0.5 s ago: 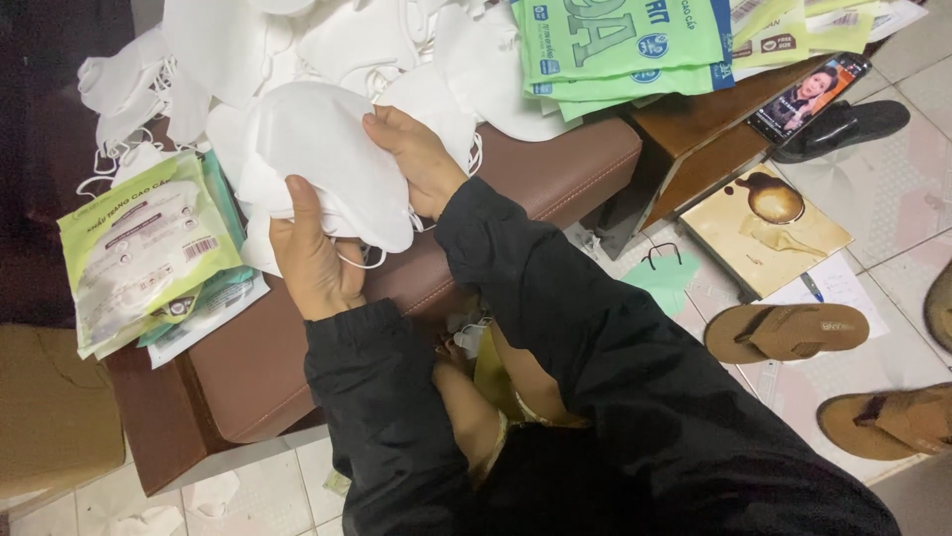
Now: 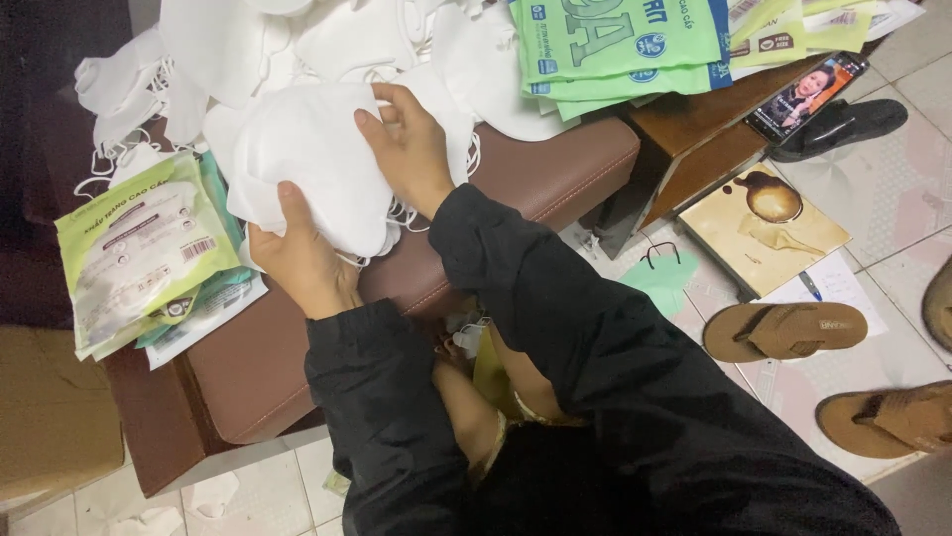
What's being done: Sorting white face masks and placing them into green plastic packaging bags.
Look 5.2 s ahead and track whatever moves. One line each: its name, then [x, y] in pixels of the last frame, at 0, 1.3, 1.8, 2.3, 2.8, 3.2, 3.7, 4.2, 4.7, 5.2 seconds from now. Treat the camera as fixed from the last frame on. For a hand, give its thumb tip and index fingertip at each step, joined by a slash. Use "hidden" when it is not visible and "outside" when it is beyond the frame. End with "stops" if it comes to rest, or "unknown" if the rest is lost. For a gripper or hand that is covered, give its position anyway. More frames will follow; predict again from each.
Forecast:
stack of white face masks: [315, 171] [320, 173] [282, 187] [325, 210] [318, 195] [297, 197] [318, 196] [319, 191] [329, 193] [310, 190]
white folded face mask: hidden hidden [397, 132] [334, 195] [318, 175] [293, 178] hidden hidden hidden hidden
white folded face mask: hidden hidden hidden hidden [400, 126] [380, 77] [313, 170] [316, 172] hidden hidden
white folded face mask: hidden hidden hidden hidden hidden hidden [387, 131] [397, 118] [330, 163] [310, 172]
white folded face mask: [500, 82] [500, 82] [500, 82] [500, 82] [500, 82] [500, 82] [500, 82] [500, 82] [500, 82] [485, 66]
left hand: [286, 184]/[266, 172] [310, 190]/[305, 168] [268, 210]/[261, 185] [313, 179]/[306, 183] [298, 201]/[217, 159] [255, 185]/[260, 179] [287, 189]/[295, 185] [290, 200]/[287, 175] [296, 173]/[294, 167] [276, 208]/[186, 185]
right hand: [360, 112]/[365, 92] [381, 96]/[377, 102] [419, 108]/[418, 108] [345, 135]/[341, 120] [420, 117]/[419, 80] [423, 54]/[425, 47] [386, 100]/[390, 82] [414, 92]/[422, 59] [349, 121]/[350, 120] [446, 137]/[428, 74]

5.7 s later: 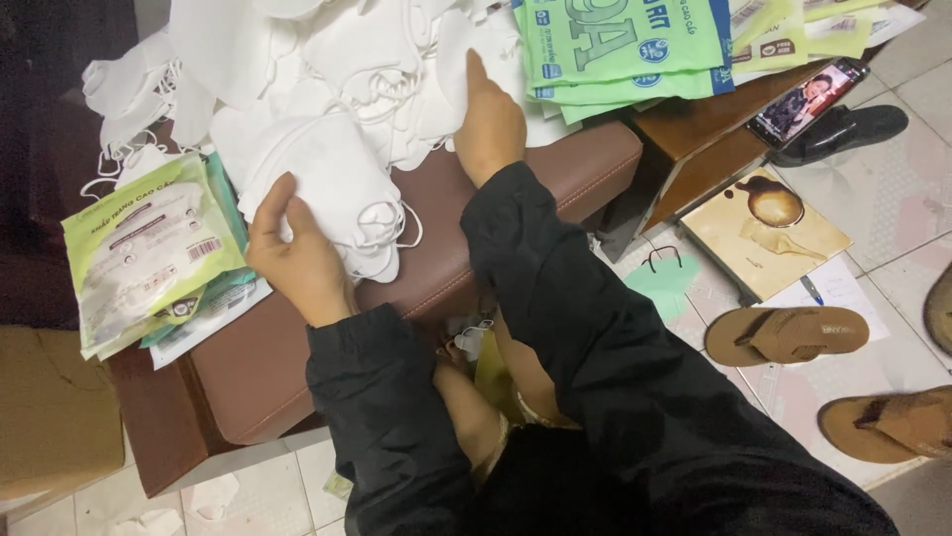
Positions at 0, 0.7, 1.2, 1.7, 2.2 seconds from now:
stack of white face masks: [324, 194] [320, 193] [319, 195] [377, 251] [219, 204]
white folded face mask: [469, 77] [468, 80] [450, 86] [378, 243] [165, 212]
left hand: [291, 206]/[290, 180] [291, 204]/[290, 179] [288, 206]/[286, 180] [301, 184]/[329, 226] [153, 249]/[159, 224]
right hand: [486, 121]/[474, 49] [486, 140]/[484, 58] [432, 112]/[418, 57] [331, 192]/[342, 179] [328, 203]/[336, 124]

